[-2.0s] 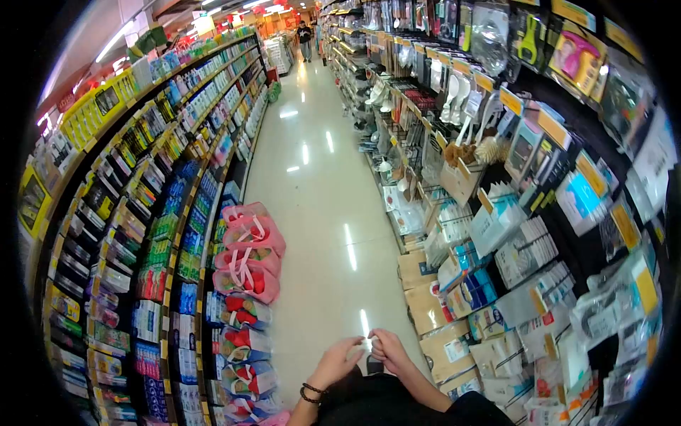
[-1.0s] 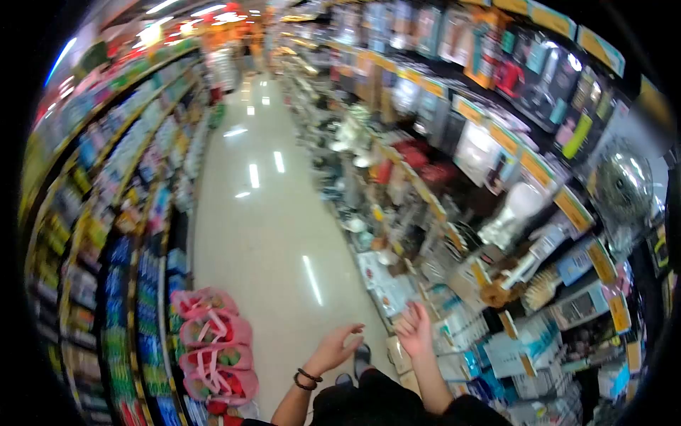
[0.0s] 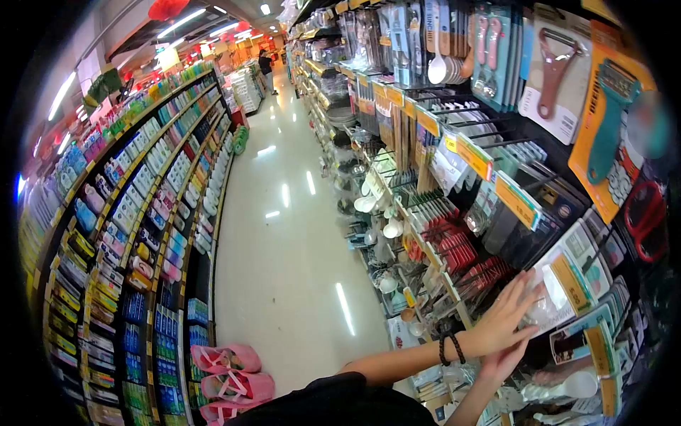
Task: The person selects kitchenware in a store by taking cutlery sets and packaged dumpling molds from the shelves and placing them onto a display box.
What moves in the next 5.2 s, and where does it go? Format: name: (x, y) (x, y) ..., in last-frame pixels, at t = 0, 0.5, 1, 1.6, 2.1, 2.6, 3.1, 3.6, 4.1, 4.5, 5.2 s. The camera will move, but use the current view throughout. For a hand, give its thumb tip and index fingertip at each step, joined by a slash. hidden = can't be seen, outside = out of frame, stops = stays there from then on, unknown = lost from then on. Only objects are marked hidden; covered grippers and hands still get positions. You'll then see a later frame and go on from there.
white dumpling mold blister pack: (560, 285) (545, 296) (535, 313) (548, 301) (537, 311) (425, 365) (245, 348) (179, 341) (152, 380) outside hidden
left hand: (532, 327)/(540, 281) (513, 342)/(526, 294) (513, 362)/(530, 319) (511, 343)/(527, 313) (488, 365)/(503, 333) (383, 406)/(382, 383) (253, 385)/(240, 371) (194, 364)/(179, 356) (170, 418)/(160, 417) outside unknown
right hand: (530, 330)/(521, 313) (504, 346)/(504, 340) (478, 367)/(489, 352) (501, 344)/(536, 319) (490, 367)/(528, 338) (400, 408)/(432, 374) (264, 378)/(264, 369) (192, 345)/(193, 343) (161, 380)/(161, 380) outside unknown

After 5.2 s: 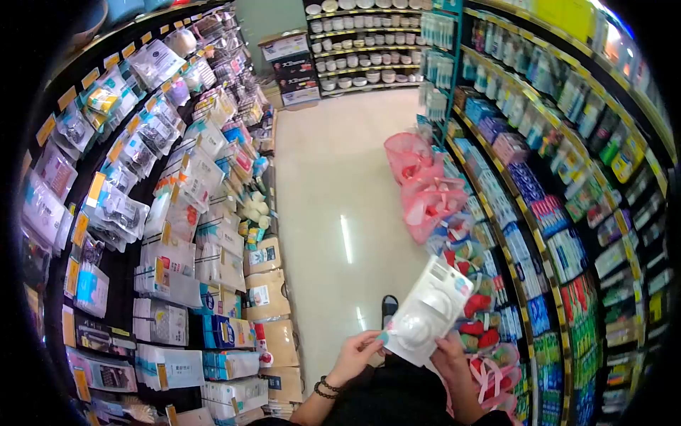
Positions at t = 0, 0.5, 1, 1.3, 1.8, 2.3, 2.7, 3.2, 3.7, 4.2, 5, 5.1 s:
white dumpling mold blister pack: (428, 310) (384, 171) (313, 134) (334, 87) (308, 79) (305, 55) (300, 48) (286, 38) (281, 32) (272, 36) (280, 35) (280, 35)
left hand: (381, 341)/(387, 336) (344, 189)/(346, 187) (337, 154)/(340, 154) (313, 98)/(313, 99) (321, 88)/(321, 88) (316, 67)/(316, 67) (303, 56)/(304, 56) (290, 43)/(290, 43) (280, 37)/(280, 37) (275, 40)/(276, 40) (282, 34)/(283, 34) (284, 33)/(286, 34)
right hand: (437, 336)/(433, 318) (372, 201)/(367, 191) (338, 128)/(336, 127) (334, 104)/(333, 107) (328, 71)/(327, 72) (318, 48)/(318, 48) (313, 45)/(313, 44) (299, 35)/(299, 35) (289, 32)/(289, 33) (283, 33)/(283, 34) (285, 32)/(286, 33) (290, 32)/(290, 33)

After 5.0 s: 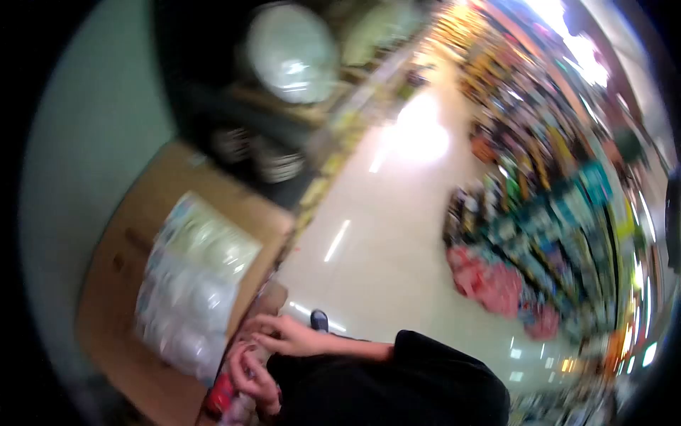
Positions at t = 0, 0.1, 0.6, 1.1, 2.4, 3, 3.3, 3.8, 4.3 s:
left hand: (245, 354)/(243, 346) (255, 343)/(247, 329) (468, 329)/(468, 325) (514, 365)/(517, 363) (559, 331)/(558, 331) (573, 335)/(571, 338) (579, 335)/(579, 336) (576, 342)/(576, 341) (578, 344)/(578, 343)
right hand: (257, 337)/(247, 328) (295, 324)/(288, 320) (484, 334)/(482, 329) (519, 363)/(518, 360) (562, 348)/(561, 345) (572, 338)/(570, 335) (581, 340)/(579, 337) (579, 351)/(579, 347) (584, 354)/(584, 352)

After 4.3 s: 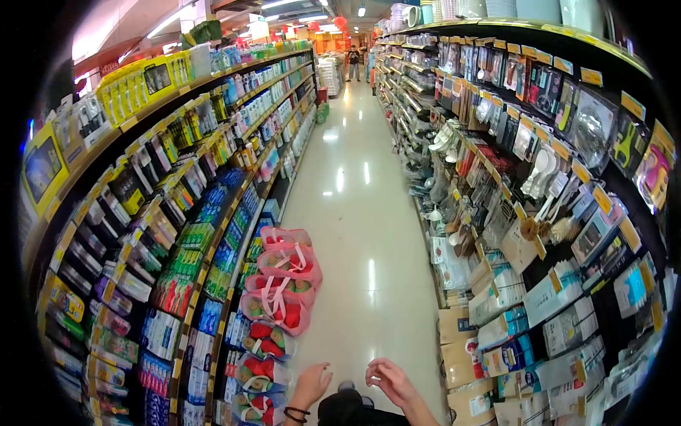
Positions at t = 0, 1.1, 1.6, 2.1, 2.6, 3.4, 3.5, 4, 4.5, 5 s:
white dumpling mold blister pack: (525, 138) (525, 138) (525, 138) (525, 138) (525, 138) (525, 138) (525, 138) (525, 140) (518, 138) (513, 129)
left hand: (331, 376)/(327, 365) (369, 233)/(367, 234) (398, 184)/(397, 187) (409, 168)/(409, 170) (425, 170)/(429, 171) (509, 141)/(511, 135) (513, 142)/(513, 135) (519, 145)/(518, 137) (509, 134)/(511, 132) (504, 127)/(507, 128)
right hand: (382, 366)/(372, 365) (399, 229)/(395, 230) (415, 191)/(412, 191) (425, 174)/(423, 174) (442, 176)/(440, 176) (503, 151)/(507, 151) (516, 158)/(517, 159) (518, 156)/(518, 156) (512, 157)/(514, 160) (505, 146)/(508, 147)

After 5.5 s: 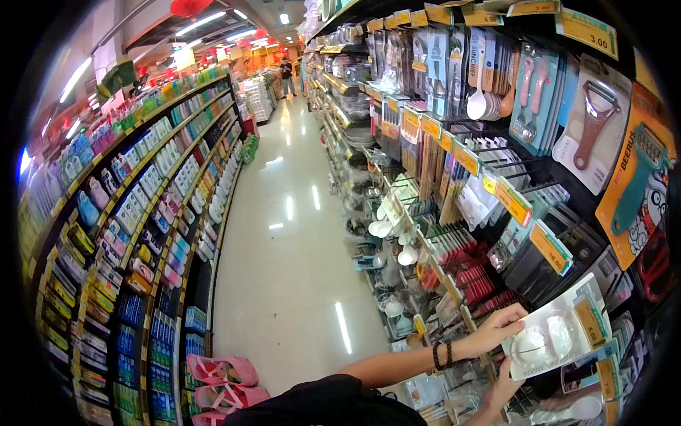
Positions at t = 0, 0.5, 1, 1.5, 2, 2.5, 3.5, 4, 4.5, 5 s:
white dumpling mold blister pack: (555, 330) (485, 358) (373, 349) (283, 344) (242, 348) (296, 416) hidden hidden hidden hidden
left hand: (524, 324)/(527, 324) (447, 350)/(453, 345) (356, 362)/(356, 325) (279, 355)/(281, 333) (251, 359)/(253, 339) (299, 417)/(311, 397) unknown
right hand: (508, 357)/(516, 351) (463, 380)/(473, 368) (383, 371)/(384, 360) (304, 363)/(315, 349) (260, 367)/(271, 352) outside/(330, 418) unknown

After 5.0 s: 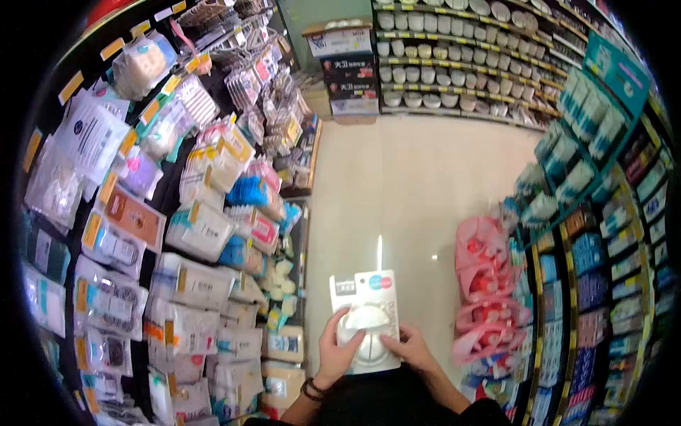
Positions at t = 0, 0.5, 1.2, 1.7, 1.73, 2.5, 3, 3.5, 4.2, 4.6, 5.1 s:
white dumpling mold blister pack: (365, 321) (355, 171) (332, 94) (325, 55) (326, 55) (316, 27) (315, 23) (315, 24) (321, 19) hidden hidden
left hand: (364, 333)/(348, 309) (337, 183)/(327, 171) (327, 101)/(323, 97) (323, 62)/(319, 60) (323, 62)/(320, 60) (312, 33)/(311, 33) (307, 26)/(306, 24) (314, 28)/(314, 25) (341, 27)/(343, 22) (353, 29)/(354, 25) (382, 73)/(391, 71)
right hand: (382, 337)/(379, 328) (368, 188)/(368, 189) (342, 107)/(341, 112) (335, 61)/(334, 65) (335, 61)/(334, 64) (333, 30)/(333, 27) (324, 27)/(326, 23) (323, 27)/(324, 24) (343, 37)/(348, 36) (364, 51)/(369, 51) (366, 61)/(373, 65)

